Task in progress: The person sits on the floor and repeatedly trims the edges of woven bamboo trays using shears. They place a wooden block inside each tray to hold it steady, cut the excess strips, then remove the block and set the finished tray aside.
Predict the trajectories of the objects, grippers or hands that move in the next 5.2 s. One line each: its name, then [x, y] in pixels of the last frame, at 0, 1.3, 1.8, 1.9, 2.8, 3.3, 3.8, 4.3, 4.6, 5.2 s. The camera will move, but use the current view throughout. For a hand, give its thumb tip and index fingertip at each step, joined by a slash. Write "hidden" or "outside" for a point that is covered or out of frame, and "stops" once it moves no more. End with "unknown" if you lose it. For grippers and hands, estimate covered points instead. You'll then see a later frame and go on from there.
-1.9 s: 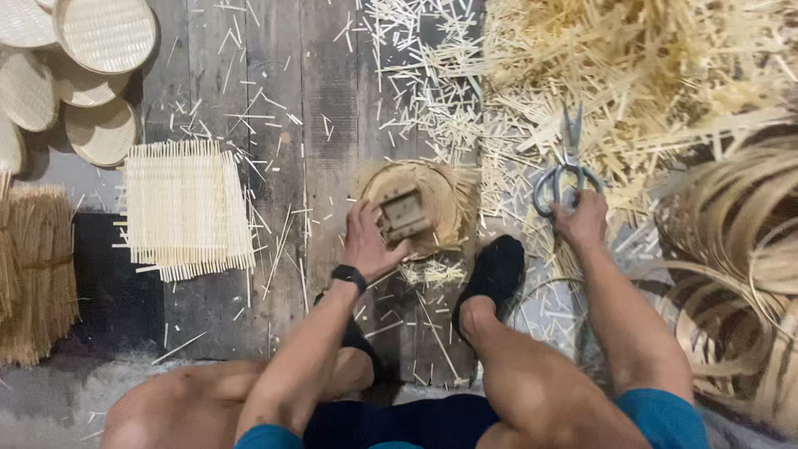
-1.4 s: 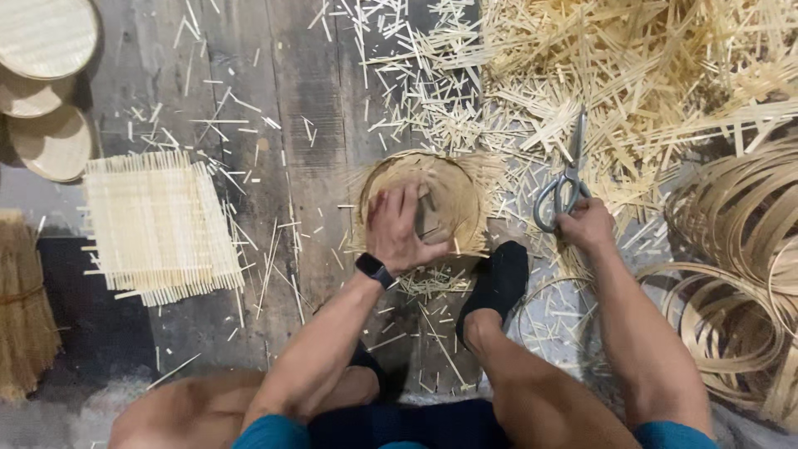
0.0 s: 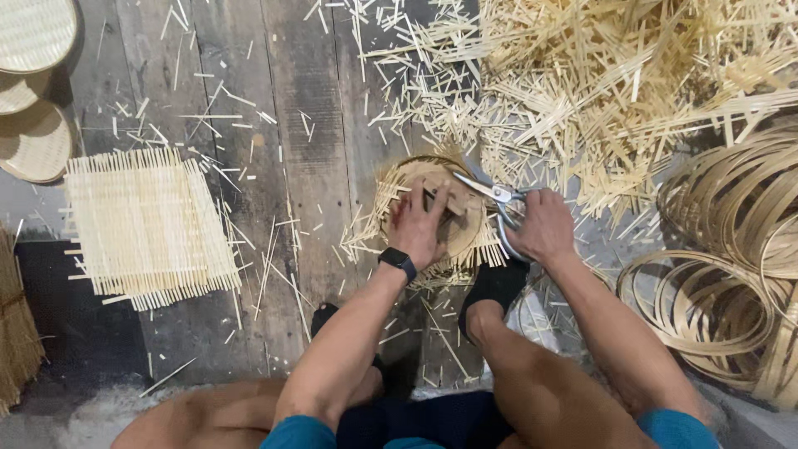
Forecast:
metal shears: [501, 197] [508, 193] [498, 185] [490, 182] [490, 183] [484, 183] [485, 189] [492, 196] [491, 185] [488, 186]
round wooden block with handle: [433, 210] [425, 215] [428, 217] [429, 218] [425, 218] [424, 220] [423, 222] [419, 222] [420, 219] [425, 219]
left hand: [436, 250]/[443, 184] [454, 231]/[412, 183] [441, 249]/[439, 198] [438, 250]/[442, 200] [451, 241]/[396, 188] [441, 254]/[407, 178] [424, 260]/[422, 185] [426, 260]/[426, 193] [452, 244]/[429, 204] [443, 259]/[444, 208]
right hand: [501, 223]/[529, 202] [512, 203]/[535, 191] [506, 203]/[530, 195] [504, 198]/[523, 187] [496, 207]/[515, 183] [498, 196]/[514, 184] [492, 200]/[513, 194] [496, 203]/[515, 191] [507, 211]/[522, 186] [521, 208]/[527, 183]

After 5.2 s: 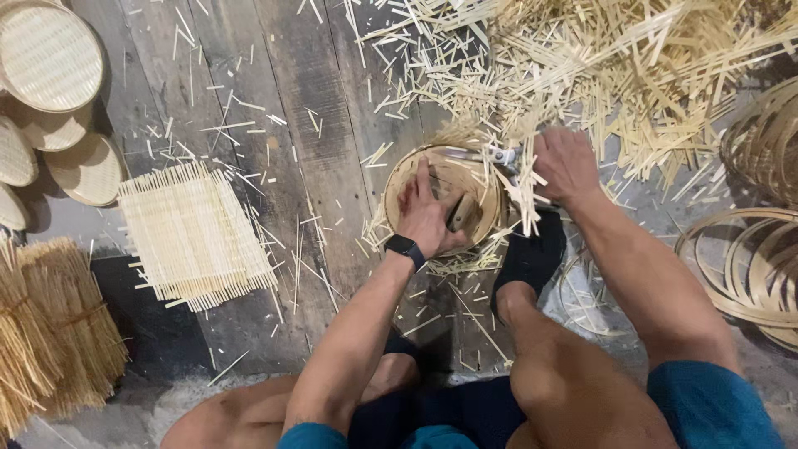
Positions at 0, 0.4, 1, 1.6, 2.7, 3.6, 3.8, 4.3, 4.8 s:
metal shears: [504, 157] [505, 159] [516, 160] [620, 155] [612, 143] stops
round wooden block with handle: [441, 200] [445, 200] [445, 204] [449, 222] [449, 222] [450, 183] [454, 190] [451, 183] [437, 185]
round woven bamboo tray: [443, 202] [445, 204] [434, 207] [451, 223] [455, 233] [449, 192] [446, 197] [437, 191] [417, 196]
left hand: [462, 239]/[459, 187] [460, 236]/[438, 167] [441, 227]/[462, 173] [449, 164]/[438, 154] [447, 165]/[441, 154] [411, 204]/[418, 202] [430, 219]/[436, 215] [440, 222]/[447, 216] [407, 216]/[405, 200]
right hand: [547, 176]/[551, 148] [547, 156]/[551, 149] [549, 163]/[557, 156] [560, 186]/[580, 171] [496, 197]/[506, 195] [504, 200]/[506, 203] [505, 206]/[509, 214] [499, 208]/[499, 212] [591, 64]/[568, 82]

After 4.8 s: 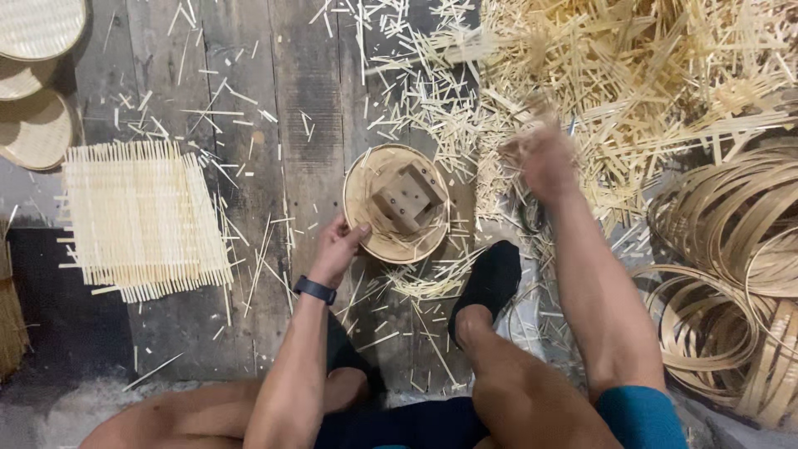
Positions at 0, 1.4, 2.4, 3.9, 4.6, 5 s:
round wooden block with handle: [403, 200] [497, 231] [389, 198] stops
round woven bamboo tray: [397, 203] outside stops
square woven bamboo mat: [142, 217] [142, 217] [98, 221] [159, 243] [168, 232] [176, 219]
left hand: [368, 226]/[366, 210] [359, 73]/[373, 90] [205, 228]/[165, 232] [223, 272]/[186, 247] [186, 261]/[147, 268] [174, 273]/[166, 275]
right hand: [549, 119]/[528, 130] [533, 254]/[524, 208] [456, 246]/[452, 245] [473, 231]/[467, 230] [476, 224]/[469, 222] [477, 220]/[470, 220]

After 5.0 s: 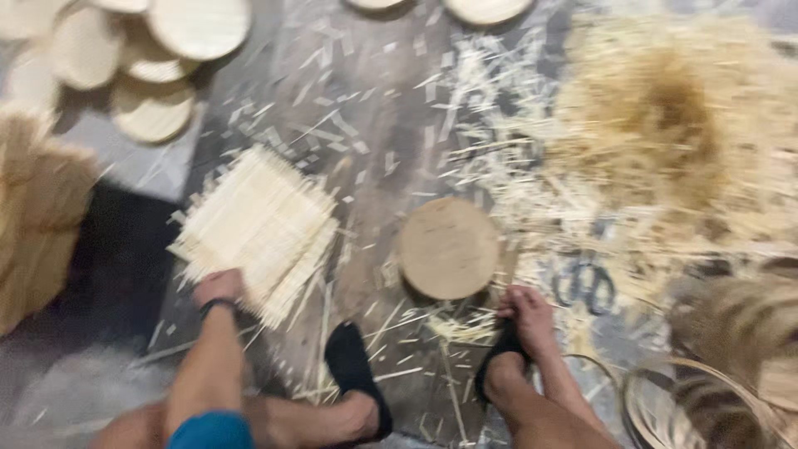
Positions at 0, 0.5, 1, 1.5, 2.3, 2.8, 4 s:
square woven bamboo mat: [253, 231] [290, 134] [458, 234] [461, 231] [472, 275] stops
square woven bamboo mat: [264, 247] [281, 238] stops
thin bamboo hoop: hidden hidden hidden hidden [735, 446] [636, 340] [486, 278]
left hand: [229, 278]/[220, 278] [258, 173]/[241, 152] [393, 246]/[389, 237] [395, 239]/[391, 233] [361, 220]/[349, 208] [565, 319]/[573, 290] [411, 205]/[418, 224]
right hand: [516, 292]/[508, 292] [518, 285]/[507, 282] [496, 260]/[499, 253] [494, 258]/[498, 250] [781, 444]/[785, 443] [723, 396]/[708, 368] [575, 269]/[566, 261]

